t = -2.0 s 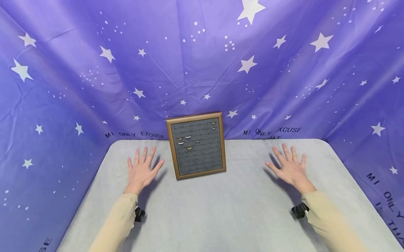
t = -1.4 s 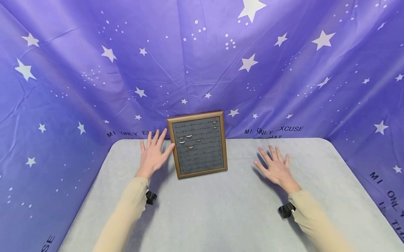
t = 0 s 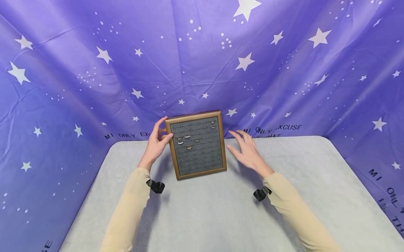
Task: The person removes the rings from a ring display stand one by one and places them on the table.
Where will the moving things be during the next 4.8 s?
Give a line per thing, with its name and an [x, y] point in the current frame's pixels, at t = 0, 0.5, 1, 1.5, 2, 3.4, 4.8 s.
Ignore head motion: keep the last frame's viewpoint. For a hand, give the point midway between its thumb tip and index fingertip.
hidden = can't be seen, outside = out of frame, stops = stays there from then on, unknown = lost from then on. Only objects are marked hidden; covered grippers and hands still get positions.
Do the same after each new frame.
thin metal ring: [212, 122] [212, 122] [212, 123] [212, 124] [212, 125] [220, 131] [235, 151]
right hand: [231, 139] [222, 128] [215, 123] [214, 124] [215, 125] [224, 131] [240, 154]

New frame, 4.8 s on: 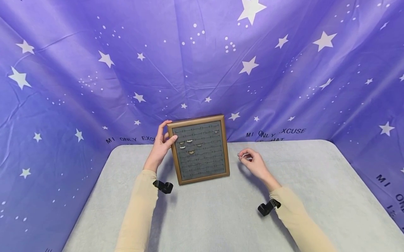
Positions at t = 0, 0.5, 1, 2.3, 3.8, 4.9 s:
thin metal ring: [238, 155] [242, 165] [245, 168] [247, 171] stops
right hand: [243, 158] [247, 166] [249, 169] [250, 172] [230, 143] [218, 133]

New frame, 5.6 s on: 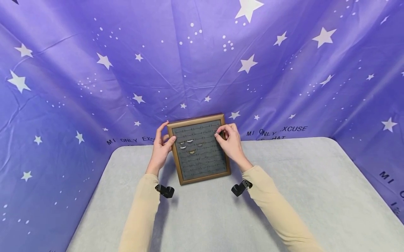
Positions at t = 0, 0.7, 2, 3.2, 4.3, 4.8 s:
thin metal ring: [215, 134] [222, 138] [236, 154] [250, 163] [254, 170] [255, 169]
right hand: [220, 134] [227, 138] [240, 156] [255, 165] [259, 170] [260, 171]

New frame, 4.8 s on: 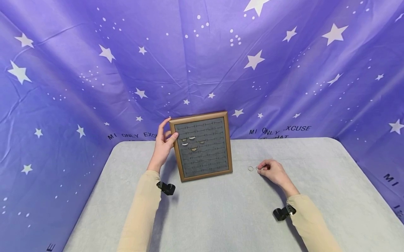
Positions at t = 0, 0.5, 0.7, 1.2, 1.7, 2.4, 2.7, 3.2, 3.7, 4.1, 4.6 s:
right hand: [262, 171] [261, 169] [257, 166] [244, 163] [234, 158] [217, 150] [212, 149] [201, 147] [193, 139] [189, 141] [186, 144]

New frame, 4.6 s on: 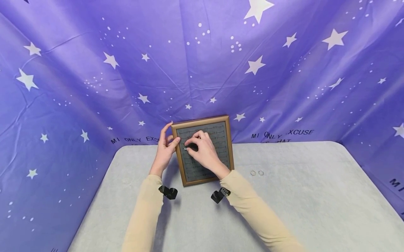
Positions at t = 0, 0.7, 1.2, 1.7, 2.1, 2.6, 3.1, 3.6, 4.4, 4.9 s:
gold ring: [186, 146] [186, 146] [193, 147] [206, 150] [212, 153] [220, 161] [228, 162] [238, 162] [251, 166] [260, 169]
right hand: [188, 147] [191, 148] [198, 148] [211, 152] [217, 156] [224, 163] [232, 163] [242, 164] [256, 168] [263, 171]

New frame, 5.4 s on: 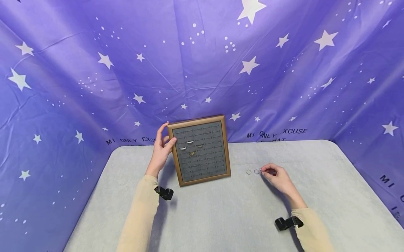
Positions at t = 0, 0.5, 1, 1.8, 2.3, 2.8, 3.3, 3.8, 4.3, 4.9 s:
right hand: [266, 173] [270, 173] [269, 175] [270, 173] [258, 169] [243, 165] [224, 157] [211, 147] [196, 142] [193, 146]

